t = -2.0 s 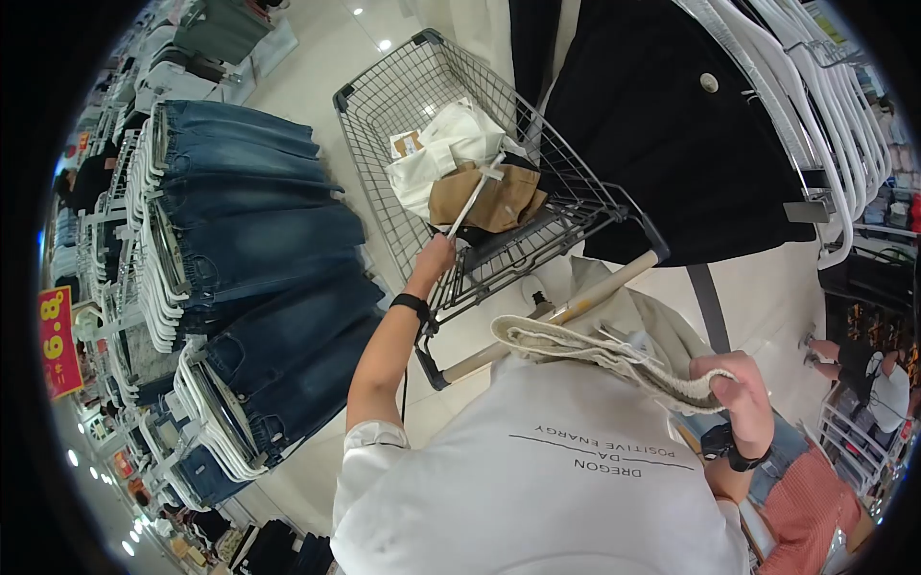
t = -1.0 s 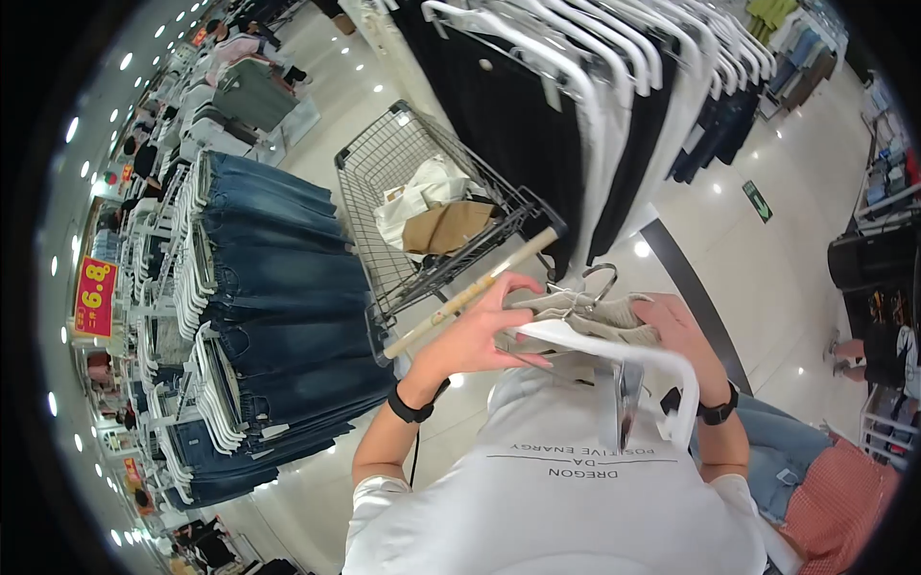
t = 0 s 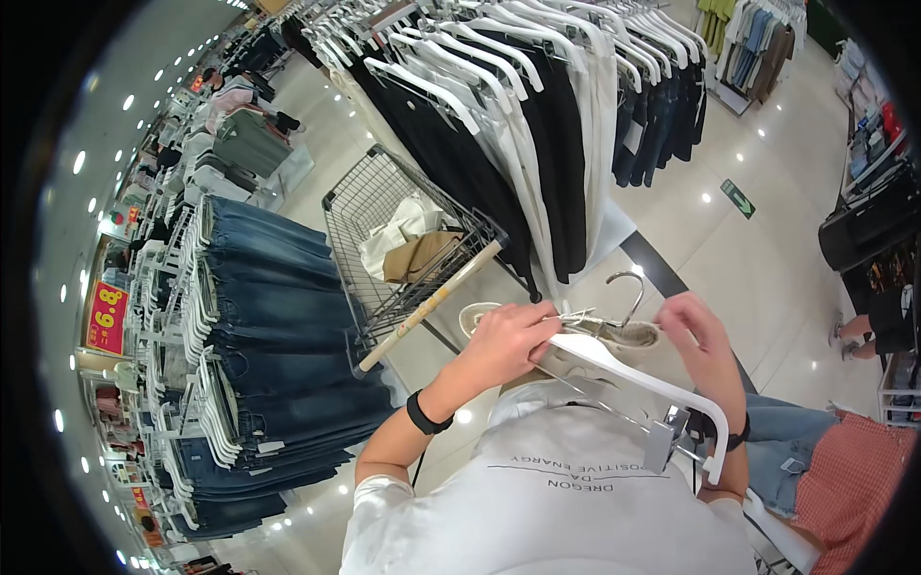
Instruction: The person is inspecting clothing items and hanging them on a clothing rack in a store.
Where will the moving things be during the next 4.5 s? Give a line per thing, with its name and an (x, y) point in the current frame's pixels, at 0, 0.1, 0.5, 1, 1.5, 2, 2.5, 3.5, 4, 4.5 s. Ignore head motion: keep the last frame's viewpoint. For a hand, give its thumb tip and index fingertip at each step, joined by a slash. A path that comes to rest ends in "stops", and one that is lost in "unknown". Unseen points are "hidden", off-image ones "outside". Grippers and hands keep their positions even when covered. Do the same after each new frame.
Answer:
white clip hanger: (593, 352) (590, 344) (575, 343) (578, 352) (579, 360) (583, 368) (619, 371) (635, 368) (689, 279) (718, 251)
beige shorts: (576, 333) (569, 327) (546, 316) (549, 319) (557, 363) (561, 371) (597, 344) (585, 377) (574, 345) (572, 315)
left hand: (545, 341)/(550, 332) (539, 334)/(544, 326) (523, 323)/(532, 314) (520, 329)/(528, 324) (531, 342)/(536, 336) (537, 369)/(538, 321) (506, 334)/(505, 289) (520, 344)/(504, 329) (482, 320)/(469, 310) (491, 273)/(486, 223)
right hand: (666, 316)/(664, 325) (690, 327)/(671, 339) (618, 404)/(591, 371) (623, 380)/(606, 355) (616, 398)/(598, 381) (622, 407)/(605, 399) (653, 412)/(634, 405) (673, 407)/(652, 397) (699, 335)/(685, 334) (710, 312)/(697, 307)

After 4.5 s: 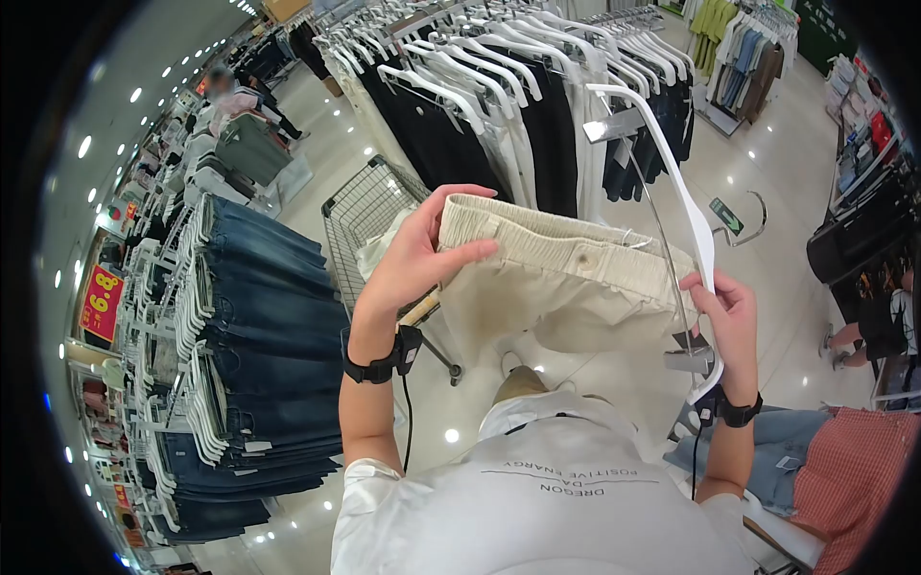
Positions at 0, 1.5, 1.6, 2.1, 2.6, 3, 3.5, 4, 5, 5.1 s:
white clip hanger: (699, 233) (639, 253) (637, 251) (553, 160) (514, 157) (470, 150) (441, 146) (423, 163) (351, 194) (355, 204)
beige shorts: (568, 287) (531, 278) (520, 271) (468, 216) (433, 210) (409, 200) (394, 205) (387, 217) (334, 197) (342, 197)
left hand: (496, 242)/(492, 202) (499, 195)/(507, 182) (502, 193)/(511, 181) (480, 179)/(488, 154) (452, 175)/(461, 158) (420, 170)/(395, 183) (410, 170)/(383, 184) (411, 173)/(393, 170) (265, 213)/(308, 195) (259, 220)/(308, 201)
right hand: (696, 289)/(684, 285) (643, 301)/(635, 303) (634, 297)/(625, 303) (616, 263)/(627, 240) (498, 188)/(495, 154) (460, 174)/(458, 156) (435, 166)/(435, 148) (419, 185)/(418, 169) (593, 151)/(586, 175) (527, 185)/(521, 188)

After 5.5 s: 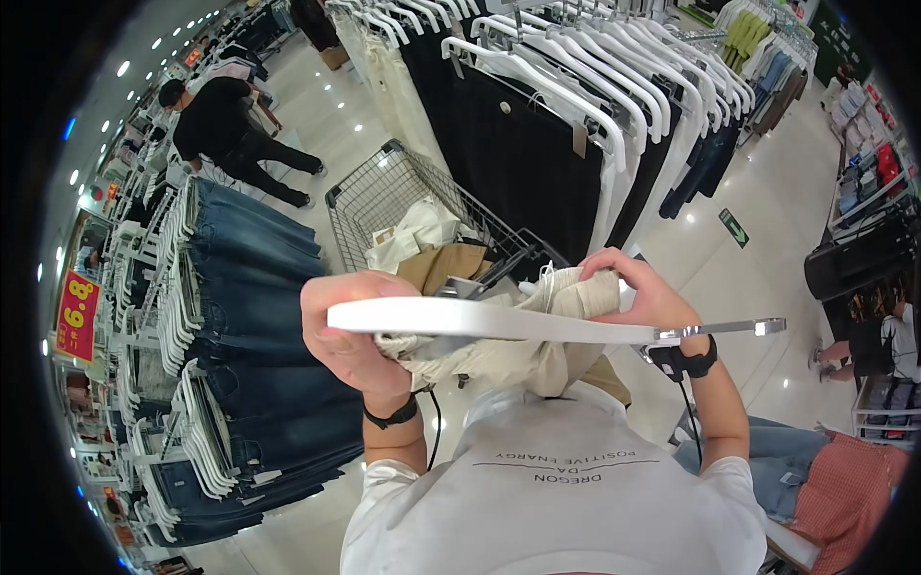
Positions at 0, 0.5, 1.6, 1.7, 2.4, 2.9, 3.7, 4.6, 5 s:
white clip hanger: (576, 329) (591, 239) (519, 148) (516, 139) (565, 235) (559, 263) (525, 255) (514, 253) (525, 256)
beige shorts: (525, 345) (502, 317) (533, 290) (535, 287) (574, 315) (584, 341) (569, 318) (572, 306) (567, 332)
left hand: (304, 341)/(365, 287) (287, 282)/(296, 236) (309, 232)/(340, 198) (332, 224)/(362, 206) (534, 276)/(526, 191) (605, 312)/(615, 247) (559, 280)/(565, 230) (571, 270)/(577, 219) (650, 319)/(667, 282)
right hand: (593, 325)/(587, 289) (624, 297)/(620, 279) (675, 258)/(670, 237) (682, 258)/(679, 232) (662, 322)/(658, 297) (646, 323)/(634, 299) (639, 294)/(643, 267) (624, 277)/(625, 242) (665, 300)/(687, 307)

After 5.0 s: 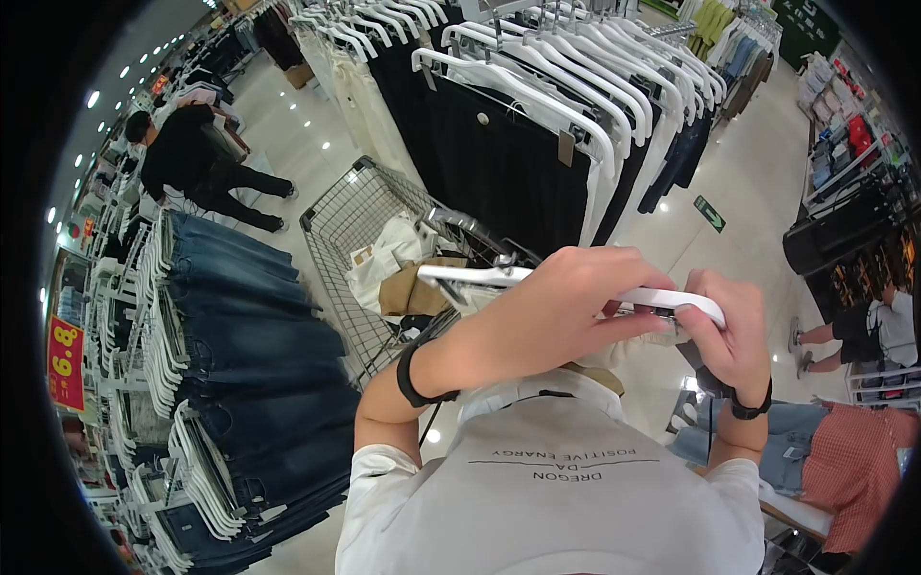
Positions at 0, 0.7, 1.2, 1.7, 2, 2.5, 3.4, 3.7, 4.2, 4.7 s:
white clip hanger: (525, 279) (667, 192) (708, 232) (758, 276) (746, 254) (701, 223) (590, 123) (571, 146) (573, 156) (575, 156)
beige shorts: (576, 352) (594, 278) (622, 286) (672, 282) (687, 273) (673, 244) (586, 179) (573, 207) (576, 237) (576, 239)
black shorts on white hanger: (507, 165) (507, 165) (507, 165) (507, 165) (507, 165) (551, 149) (463, 118) (470, 141) (492, 164) (492, 164)
left hand: (658, 332)/(672, 294) (499, 183)/(512, 188) (562, 195)/(569, 195) (594, 163)/(541, 118) (613, 175)/(550, 102) (542, 161)/(508, 127) (502, 176)/(478, 136) (509, 194)/(467, 151) (536, 299)/(511, 296) (512, 329)/(487, 342)
right hand: (670, 311)/(690, 314) (789, 267)/(768, 256) (761, 307)/(760, 313) (788, 334)/(795, 336) (789, 299)/(796, 298) (761, 273)/(768, 272) (655, 177)/(666, 185) (623, 195)/(635, 199) (613, 193)/(624, 199) (615, 190)/(628, 197)

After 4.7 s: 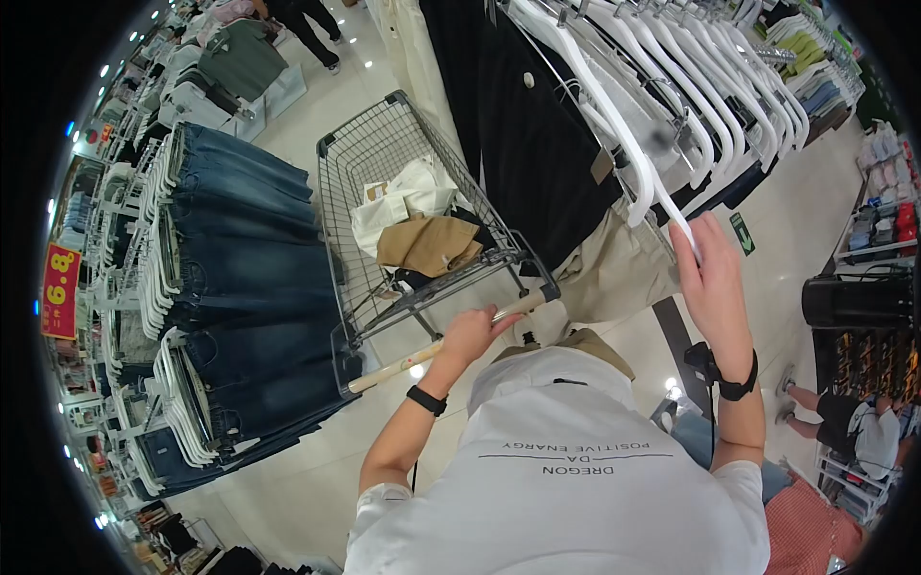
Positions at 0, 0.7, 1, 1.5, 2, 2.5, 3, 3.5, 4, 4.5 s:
white clip hanger: (645, 172) (652, 170) (654, 171) (653, 175) (641, 180) (694, 100) (657, 12) (600, 30) (618, 45) (631, 68)
beige shorts: (616, 270) (617, 271) (621, 266) (625, 273) (602, 244) (645, 188) (653, 139) (586, 80) (608, 114) (606, 134)
metal shopping cart: (407, 227) (385, 234) (381, 233) (375, 225) stops
black shorts on white hanger: (544, 151) (544, 151) (544, 151) (549, 147) (502, 198) (550, 181) (545, 170) (559, 170) (553, 153) (536, 161)
left hand: (518, 321)/(488, 326) (467, 331)/(445, 335) (473, 326)/(444, 330) (576, 239)/(552, 224) (468, 244)/(451, 238) (529, 302)/(508, 290) (561, 315)/(544, 305) (591, 314)/(565, 307) (594, 269)/(565, 265) (624, 259)/(594, 234)
right hand: (678, 231)/(688, 241) (687, 238)/(696, 248) (689, 238)/(698, 248) (689, 243)/(695, 254) (676, 242)/(685, 253) (732, 188)/(740, 202) (723, 96)/(741, 123) (652, 97)/(667, 103) (684, 142)/(692, 90) (673, 226)/(675, 220)

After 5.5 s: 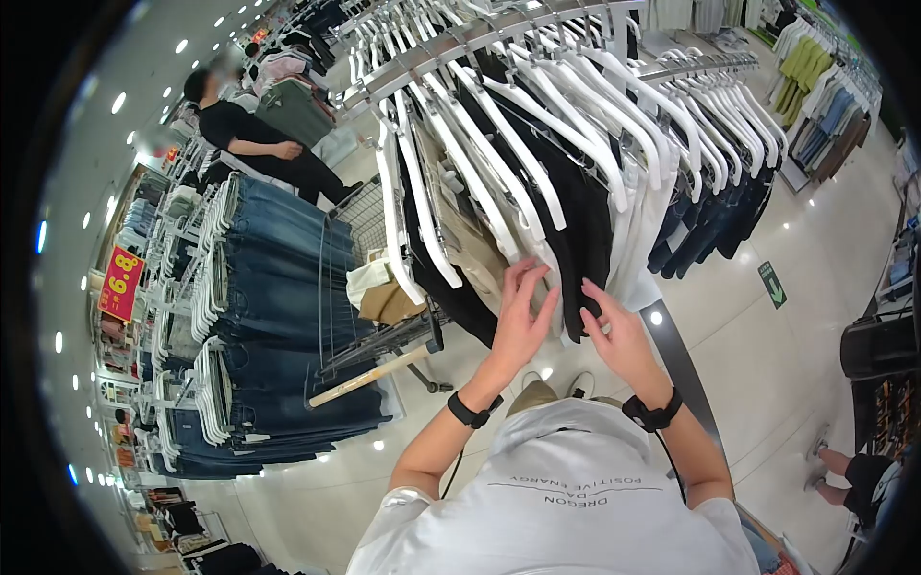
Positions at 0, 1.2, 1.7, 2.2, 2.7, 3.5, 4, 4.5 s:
left hand: (559, 294)/(545, 270) (539, 279)/(533, 272) (526, 281)/(525, 281) (523, 279)/(522, 276) (522, 281)/(525, 276) (558, 290)/(555, 285) (567, 292)/(560, 286) (569, 307)/(567, 332)
right hand: (586, 317)/(592, 278) (661, 221)/(667, 195) (683, 201)/(685, 188) (633, 211)/(646, 191) (621, 229)/(636, 205) (627, 251)/(622, 235) (692, 220)/(690, 200) (695, 223)/(700, 196)

